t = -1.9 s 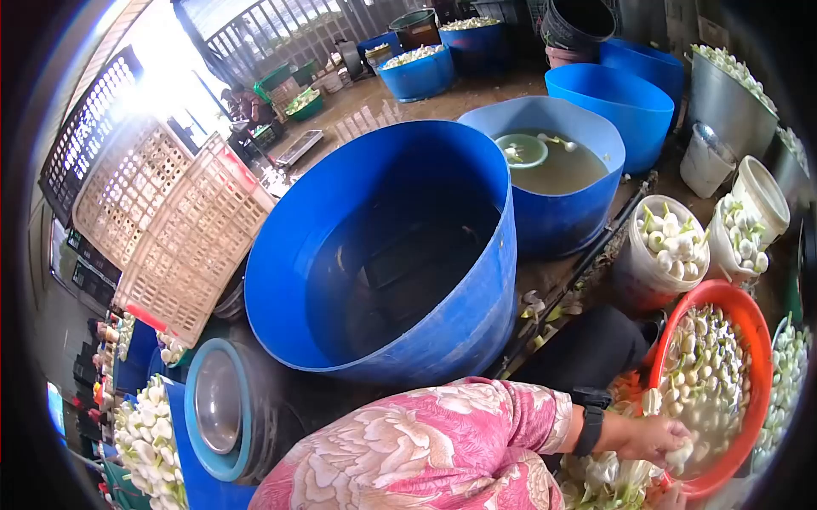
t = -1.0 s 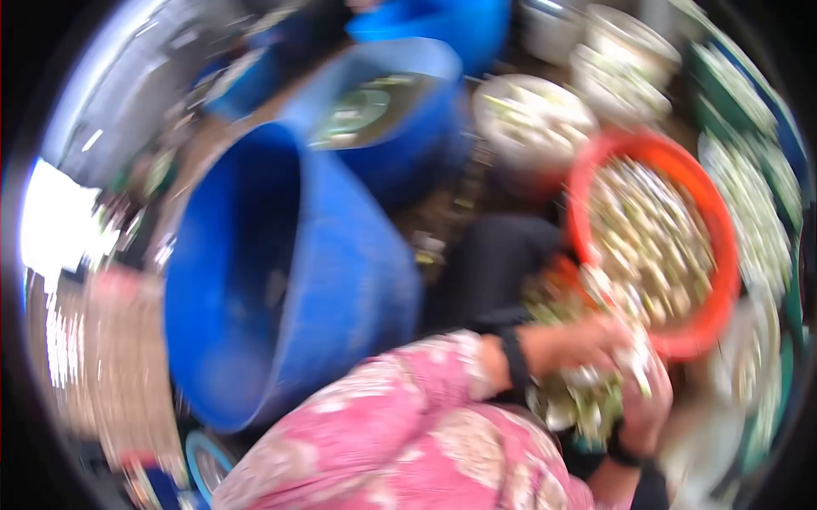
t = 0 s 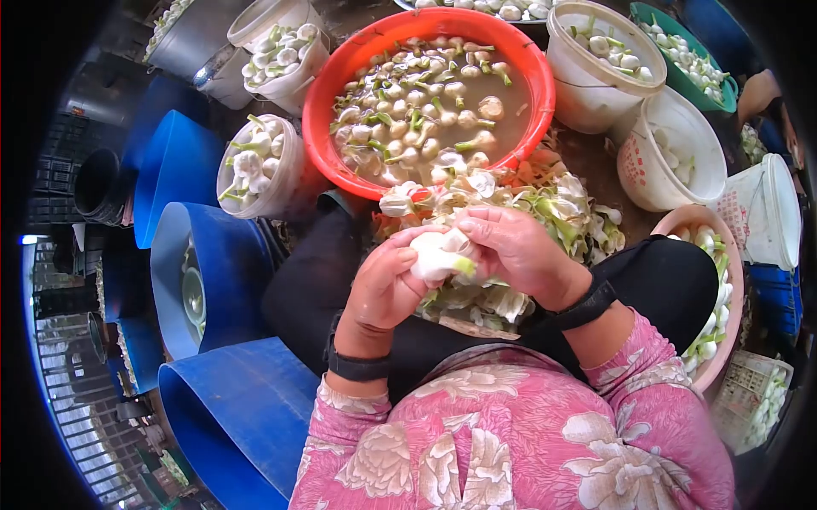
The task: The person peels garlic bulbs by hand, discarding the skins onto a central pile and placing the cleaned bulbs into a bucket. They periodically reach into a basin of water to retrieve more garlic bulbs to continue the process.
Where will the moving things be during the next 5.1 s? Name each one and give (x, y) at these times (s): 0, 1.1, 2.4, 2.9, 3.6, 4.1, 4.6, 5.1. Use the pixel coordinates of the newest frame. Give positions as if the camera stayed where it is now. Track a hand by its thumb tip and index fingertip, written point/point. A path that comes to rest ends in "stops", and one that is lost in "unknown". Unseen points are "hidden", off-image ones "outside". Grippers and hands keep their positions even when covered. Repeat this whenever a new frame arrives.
garlic bulb with pale green stem: (437, 255) (418, 264) (433, 244) (469, 212) (567, 47) hidden hidden hidden
left hand: (404, 246)/(441, 225) (406, 269)/(432, 233) (421, 253)/(428, 220) (448, 210)/(455, 190) (415, 196)/(424, 201) (423, 188)/(432, 189) (459, 201)/(464, 195) (460, 225)/(468, 200)
right hand: (463, 221)/(461, 248) (502, 179)/(498, 196) (498, 223)/(498, 222) (465, 232)/(461, 271) (579, 40)/(570, 55) (563, 177)/(570, 182) (533, 189)/(536, 189) (489, 193)/(492, 194)

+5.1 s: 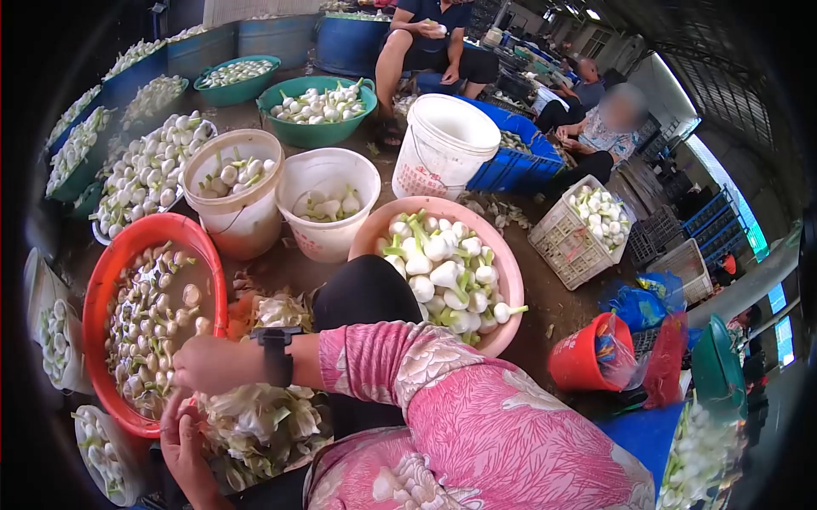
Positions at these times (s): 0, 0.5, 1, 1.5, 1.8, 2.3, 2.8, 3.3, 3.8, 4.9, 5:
large garlic bulb with thick green stem: (192, 295) (192, 295) (192, 295) (192, 295) (192, 295) (191, 295) (166, 319) (186, 398) (200, 408) (190, 400) (191, 399)
right hand: (183, 384)/(190, 381) (185, 349)/(205, 346) (182, 445)/(186, 437) (157, 402)/(141, 387) (138, 398)/(115, 384) (195, 290)/(176, 284) (145, 306)/(163, 321) (188, 399)/(197, 409) (208, 406)/(222, 419) (208, 395)/(199, 389) (205, 395)/(196, 390)

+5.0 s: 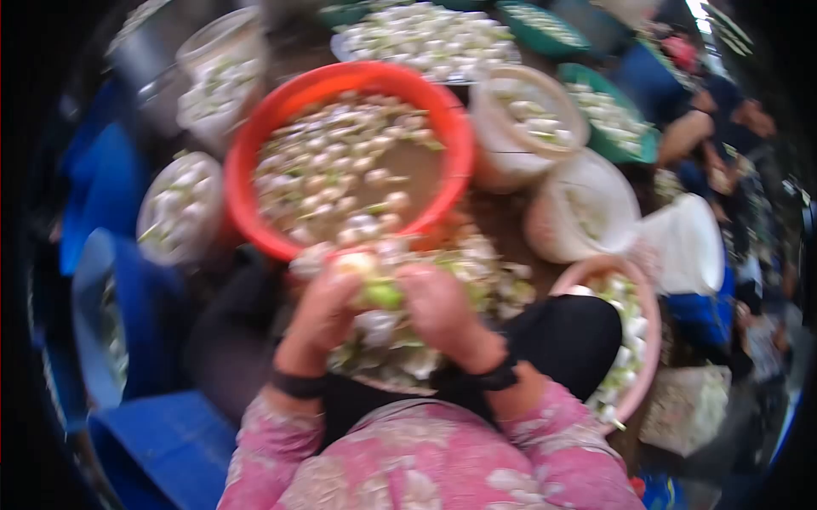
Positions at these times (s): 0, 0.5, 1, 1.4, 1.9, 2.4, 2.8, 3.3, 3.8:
large garlic bulb with thick green stem: (363, 272) (352, 261) (371, 279) (364, 267) (366, 270) (361, 267) (391, 173) (338, 197) (477, 183)
left hand: (351, 275)/(372, 254) (361, 268)/(364, 246) (382, 296)/(385, 257) (375, 292)/(353, 234) (354, 281)/(374, 252) (331, 255)/(355, 253) (326, 252)/(337, 248) (305, 235)/(312, 235) (329, 268)/(342, 258)
right hand: (405, 296)/(399, 283) (382, 262)/(394, 255) (399, 276)/(398, 294) (394, 294)/(384, 326) (410, 270)/(417, 300) (355, 272)/(357, 256) (400, 168)/(407, 167) (368, 203)/(366, 220) (503, 208)/(498, 216)

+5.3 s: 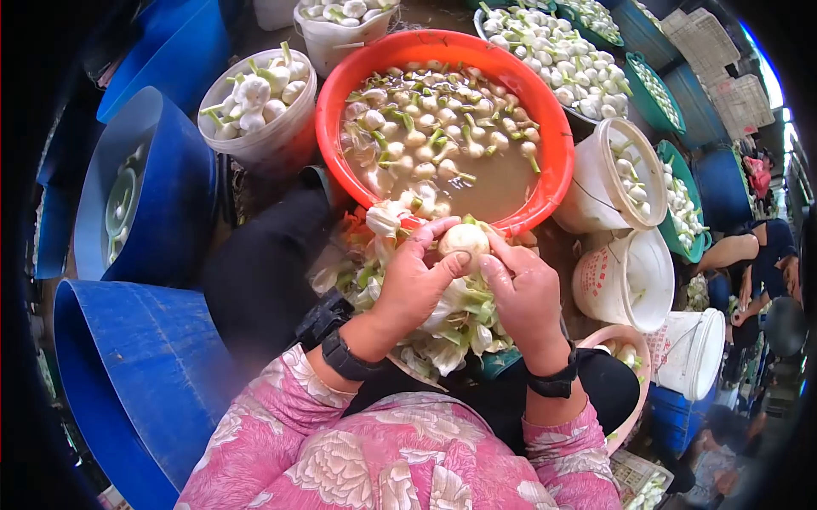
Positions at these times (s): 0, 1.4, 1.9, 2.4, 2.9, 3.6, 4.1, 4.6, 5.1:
garlic bulb with green stem: (463, 245) (455, 253) (450, 234) (465, 241) (646, 259) hidden hidden hidden hidden
garlic bulb with green stem: hidden hidden hidden hidden hidden (480, 152) (437, 209) (440, 273) (440, 260)
left hand: (467, 256)/(460, 224) (454, 255)/(471, 243) (458, 249)/(460, 207) (446, 232)/(473, 227) (457, 257)/(470, 261) (418, 215)/(429, 218) (422, 211)/(414, 196) (431, 250)/(453, 254) (431, 237)/(446, 239)
right hand: (488, 262)/(496, 238) (513, 290)/(507, 290) (477, 263)/(466, 282) (506, 264)/(512, 249) (651, 262)/(637, 253) (476, 155)/(475, 150) (462, 196)/(437, 207) (466, 284)/(454, 296) (464, 273)/(472, 288)

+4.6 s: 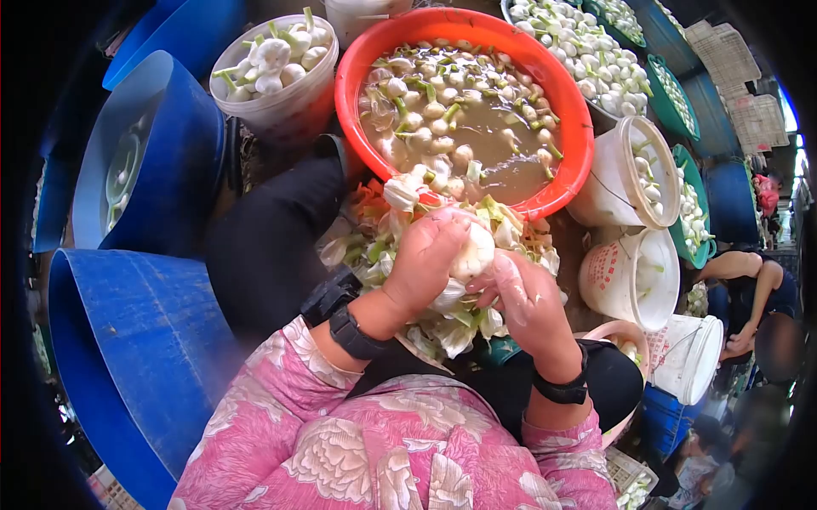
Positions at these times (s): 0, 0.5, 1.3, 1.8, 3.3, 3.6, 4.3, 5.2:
garlic bulb with green stem: (470, 250) (468, 237) (473, 247) (482, 232) hidden hidden hidden hidden
small garlic bulb with thin stem: (508, 136) (508, 136) (508, 136) (508, 136) (508, 136) (455, 111) (534, 289) (633, 290)
left hand: (464, 226)/(483, 232) (461, 212)/(475, 216) (484, 239)/(493, 233) (487, 236)/(496, 208) (462, 225)/(473, 229) (444, 195)/(453, 197) (493, 269)/(481, 281) (495, 279)/(511, 252)
right hand: (497, 264)/(482, 276) (492, 252)/(498, 269) (528, 276)/(522, 274) (510, 256)/(487, 271) (520, 182)/(525, 183) (499, 159)/(501, 172) (489, 300)/(493, 302) (508, 279)/(489, 283)

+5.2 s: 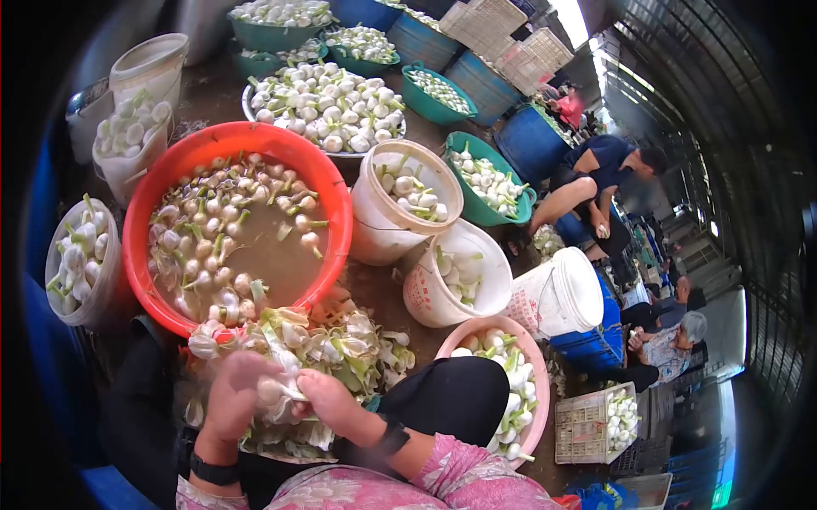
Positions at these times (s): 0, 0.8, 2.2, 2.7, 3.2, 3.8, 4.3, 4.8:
small garlic bulb with thin stem: (272, 389) (328, 415) (219, 400) (215, 393) (231, 398) (233, 407) (245, 401) (237, 424)
left hand: (266, 392)/(267, 365) (287, 404)/(292, 382) (223, 364)/(216, 333) (259, 391)/(260, 355) (253, 384)/(248, 357) (258, 394)/(247, 368) (250, 372)/(279, 371) (227, 375)/(267, 377)
right hand: (295, 378)/(285, 388) (320, 354)/(312, 364) (299, 389)/(310, 383) (266, 386)/(262, 360) (276, 394)/(278, 404) (278, 385)/(280, 380) (275, 389)/(274, 390) (304, 362)/(316, 344)

